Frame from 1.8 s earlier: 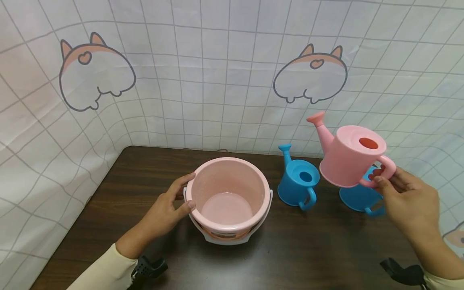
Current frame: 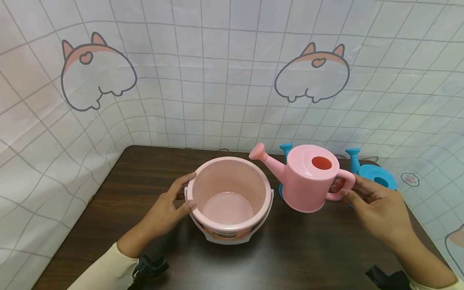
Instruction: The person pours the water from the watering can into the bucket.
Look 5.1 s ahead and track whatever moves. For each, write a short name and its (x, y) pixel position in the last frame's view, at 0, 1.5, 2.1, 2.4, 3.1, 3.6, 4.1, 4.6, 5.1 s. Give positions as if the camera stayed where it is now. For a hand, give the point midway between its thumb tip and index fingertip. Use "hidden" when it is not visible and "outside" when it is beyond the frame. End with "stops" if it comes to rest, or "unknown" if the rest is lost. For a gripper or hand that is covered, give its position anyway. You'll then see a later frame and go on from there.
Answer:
pink watering can: (310, 178) (294, 184) (290, 181) (289, 179) (287, 179) stops
right hand: (335, 181) (320, 181) (319, 175) (316, 171) (311, 169) (308, 167) stops

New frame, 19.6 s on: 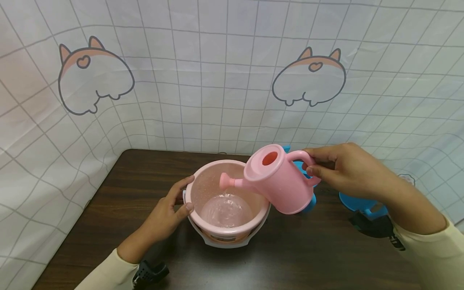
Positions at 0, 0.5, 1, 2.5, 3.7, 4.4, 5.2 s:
right hand: (299, 165) (296, 164) (294, 160) stops

